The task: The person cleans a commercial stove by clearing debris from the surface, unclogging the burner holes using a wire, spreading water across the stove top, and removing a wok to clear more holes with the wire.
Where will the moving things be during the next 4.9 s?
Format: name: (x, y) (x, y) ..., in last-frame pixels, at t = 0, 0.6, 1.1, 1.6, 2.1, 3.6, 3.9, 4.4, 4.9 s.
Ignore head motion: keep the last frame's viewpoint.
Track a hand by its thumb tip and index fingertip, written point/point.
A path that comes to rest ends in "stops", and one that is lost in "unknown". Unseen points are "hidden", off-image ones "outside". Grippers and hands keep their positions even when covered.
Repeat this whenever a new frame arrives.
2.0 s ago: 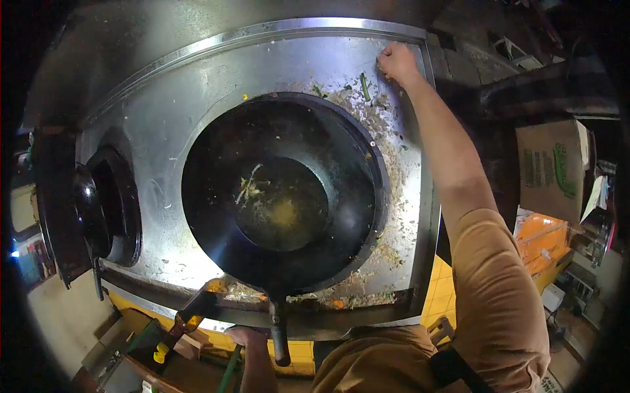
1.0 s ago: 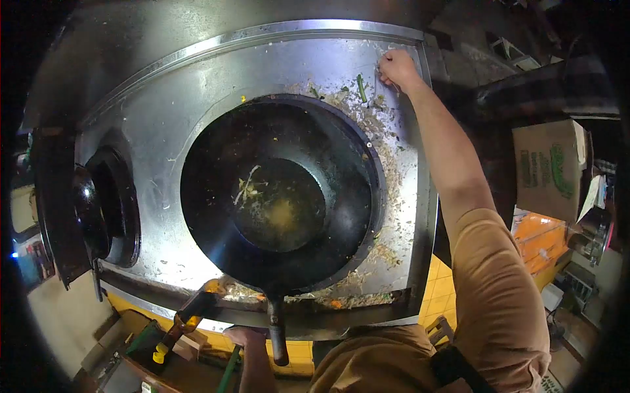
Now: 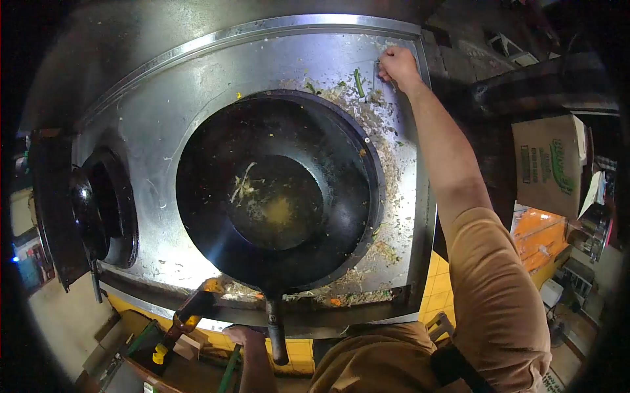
thin bent metal wire: (376, 68) (377, 66) (422, 136) outside outside hidden hidden outside outside
left hand: (227, 323)/(234, 317) (228, 323)/(234, 318) (228, 315)/(233, 310) (243, 357)/(238, 346) outside unknown
right hand: (381, 57)/(378, 59) (380, 55)/(380, 58) (430, 121)/(427, 126) outside outside unknown

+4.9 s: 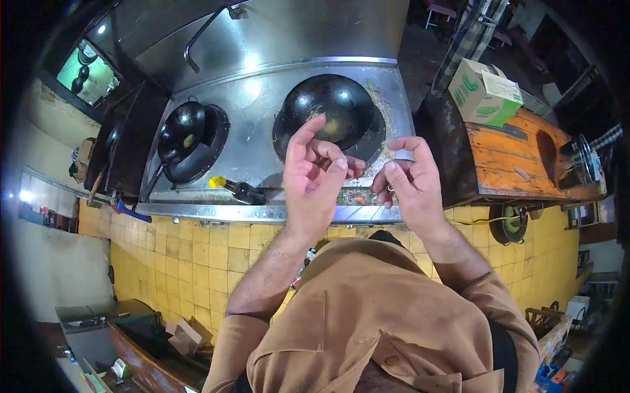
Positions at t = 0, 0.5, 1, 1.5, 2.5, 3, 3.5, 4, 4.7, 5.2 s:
thin bent metal wire: (380, 189) (385, 139) (411, 115) (400, 118) (378, 85) stops
brown bottle with yellow cap: (243, 192) (243, 192) (243, 192) (243, 192) (240, 182) (232, 180) stops
left hand: (344, 161)/(322, 120) (363, 120)/(346, 91) (410, 112)/(416, 95) (394, 106)/(386, 102) (280, 177)/(273, 180) (281, 183)/(274, 182) (280, 188)/(275, 187) (282, 178)/(279, 187) stops
right hand: (385, 165)/(386, 148) (393, 149)/(391, 142) (404, 141)/(399, 141) (405, 136)/(402, 135) (377, 73)/(377, 74) (381, 75)/(381, 76) (379, 78)/(380, 76) stops

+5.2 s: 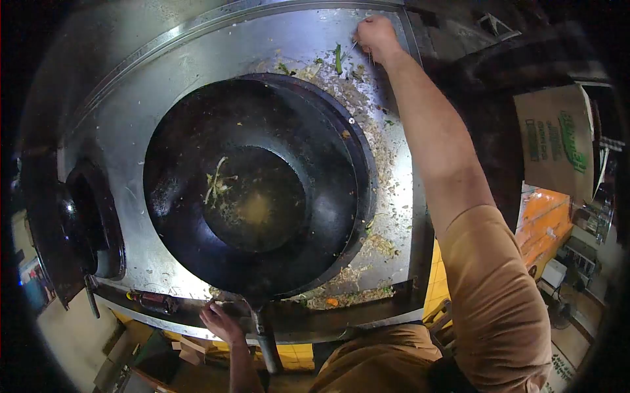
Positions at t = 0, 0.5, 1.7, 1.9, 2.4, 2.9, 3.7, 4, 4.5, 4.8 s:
thin bent metal wire: (355, 43) (354, 44) (355, 44) (355, 44) (356, 43) (354, 38) (351, 31) stops

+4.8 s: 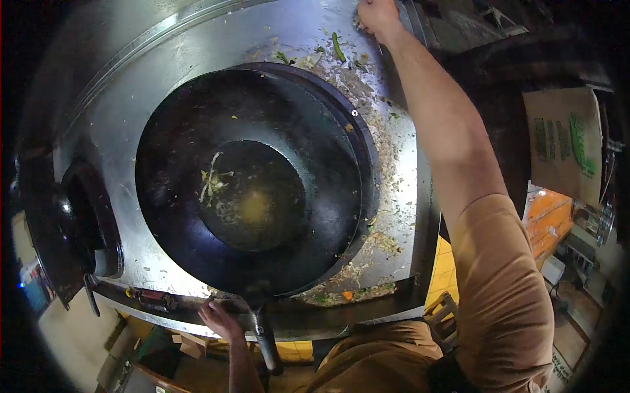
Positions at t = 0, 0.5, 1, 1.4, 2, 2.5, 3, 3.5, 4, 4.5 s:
thin bent metal wire: (354, 20) (342, 15) (340, 16) (334, 16) (337, 9) (338, 8) (333, 10) stops
right hand: (365, 5)/(358, 12) (353, 6)/(346, 12) (349, 5)/(345, 11) outside/(347, 2) stops

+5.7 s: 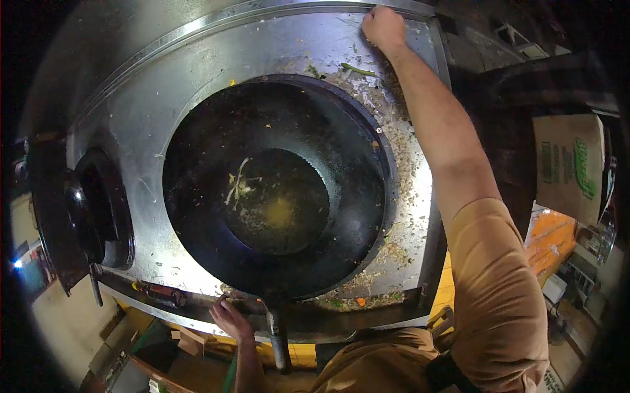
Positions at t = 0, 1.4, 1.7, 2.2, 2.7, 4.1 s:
right hand: (371, 18)/(375, 19) (366, 34)/(361, 25) (373, 29)/(375, 26) (376, 27)/(377, 25) (374, 28)/(375, 30) (372, 27)/(370, 32)

